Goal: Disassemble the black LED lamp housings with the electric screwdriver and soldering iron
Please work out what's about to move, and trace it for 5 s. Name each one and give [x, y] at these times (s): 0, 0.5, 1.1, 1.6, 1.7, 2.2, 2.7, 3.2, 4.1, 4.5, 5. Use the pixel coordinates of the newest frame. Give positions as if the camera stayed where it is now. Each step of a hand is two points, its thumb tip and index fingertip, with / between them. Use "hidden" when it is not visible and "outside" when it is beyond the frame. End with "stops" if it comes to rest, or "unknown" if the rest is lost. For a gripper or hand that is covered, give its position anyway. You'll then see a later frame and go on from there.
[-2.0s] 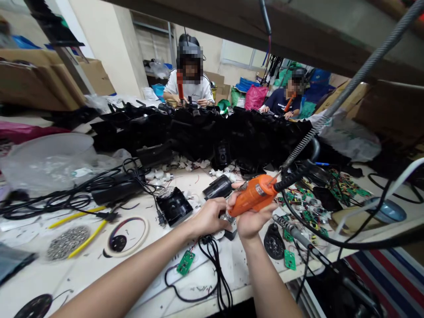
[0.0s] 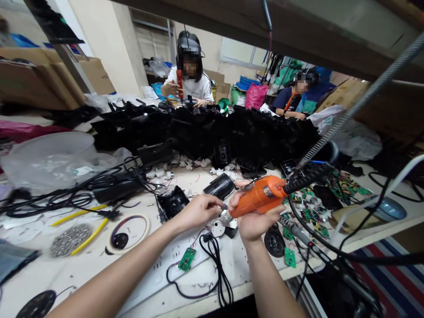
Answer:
orange electric screwdriver: [258, 197] [246, 192] [246, 190] [251, 190] [252, 189] [254, 192] [275, 200] [272, 200] [281, 206] [274, 204] [275, 205]
left hand: [222, 211]/[224, 211] [222, 217]/[224, 216] [211, 210]/[216, 206] [232, 221]/[238, 209] [231, 219]/[237, 210] [228, 222]/[233, 214] [216, 225]/[219, 213] [229, 222]/[231, 213] [222, 237]/[233, 230] [234, 228]/[235, 214] [230, 228]/[238, 217]
right hand: [287, 207]/[239, 186] [269, 199]/[230, 186] [268, 196]/[229, 183] unknown

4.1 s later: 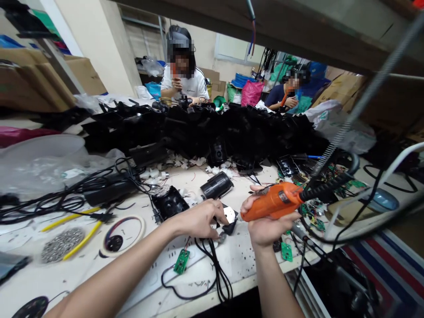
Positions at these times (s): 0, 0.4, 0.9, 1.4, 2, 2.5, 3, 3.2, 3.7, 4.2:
orange electric screwdriver: [274, 201] [267, 199] [267, 200] [264, 197] [271, 197] [263, 197] [264, 196] [265, 197] [267, 198] [268, 198]
left hand: [218, 235]/[229, 227] [230, 225]/[231, 212] [226, 225]/[234, 214] [226, 209]/[226, 212] [225, 202]/[223, 206] [228, 207]/[226, 209] [229, 209]/[228, 210] [230, 220]/[228, 212] [221, 233]/[211, 226] [234, 232]/[231, 208]
right hand: [300, 210]/[255, 189] [293, 209]/[250, 188] [293, 210]/[249, 190] [289, 208]/[248, 188] [295, 209]/[255, 187] [285, 205]/[249, 187] [284, 203]/[249, 186] [288, 205]/[251, 186] [291, 209]/[252, 187] [292, 208]/[253, 187]

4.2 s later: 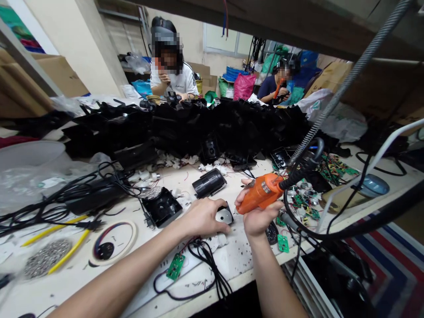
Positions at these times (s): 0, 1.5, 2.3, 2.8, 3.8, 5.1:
orange electric screwdriver: [260, 193] [243, 190] [240, 184] [236, 189] [207, 183] [250, 190]
left hand: [230, 229]/[227, 206] [225, 223]/[225, 212] [226, 224]/[225, 211] [216, 219]/[216, 210] [216, 220]/[218, 208] [223, 217]/[219, 218]
right hand: [284, 202]/[245, 183] [275, 201]/[235, 184] [269, 188]/[230, 182] [266, 194]/[223, 180] [234, 183]/[203, 190] [279, 194]/[234, 180]

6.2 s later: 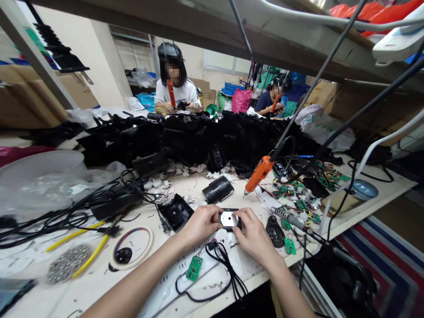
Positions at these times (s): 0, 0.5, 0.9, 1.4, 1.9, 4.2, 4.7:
white LED plate: [229, 219] [227, 218] [233, 200] outside hidden hidden hidden
left hand: [220, 225]/[215, 226] [220, 224]/[221, 226] [213, 226]/[206, 227] [191, 232]/[182, 240] [182, 231]/[171, 237] unknown
right hand: [238, 226]/[233, 216] [236, 222]/[229, 217] [239, 204]/[233, 201] unknown

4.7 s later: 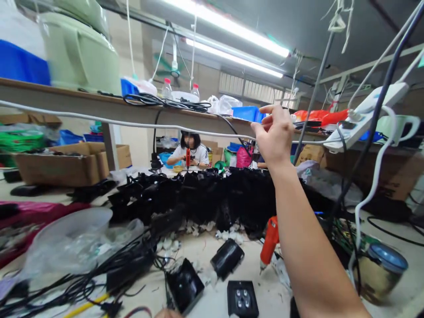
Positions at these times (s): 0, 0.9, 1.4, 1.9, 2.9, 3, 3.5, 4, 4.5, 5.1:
white LED plate with red wires: outside outside [231, 311] [227, 297] [245, 292] [244, 291] [245, 295] [243, 296] stops
right hand: [255, 126]/[255, 117] [244, 285]/[236, 290] [235, 309]/outside [236, 296]/[235, 279] [252, 293]/[252, 288] [252, 293]/[252, 287] [254, 291]/[252, 285] [252, 292]/[249, 287] [251, 293]/[248, 291] [259, 302]/[251, 304]

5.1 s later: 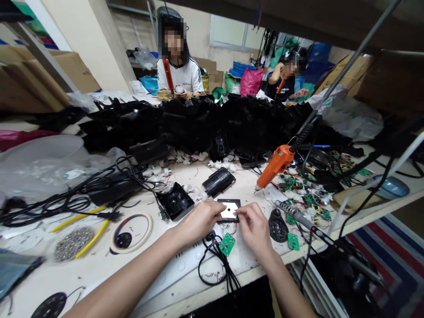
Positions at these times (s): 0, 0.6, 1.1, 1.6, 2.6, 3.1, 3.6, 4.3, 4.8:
left hand: [220, 215]/[221, 222] [220, 214]/[225, 214] [220, 216]/[224, 216] [220, 215]/[217, 221] stops
right hand: [242, 214]/[235, 214] [241, 234]/[227, 225] [239, 214]/[236, 207] [237, 210]/[234, 203] [234, 237]/[229, 229] [229, 237]/[231, 232] [248, 206]/[246, 209] [225, 200]/[227, 200] [225, 200]/[228, 200]

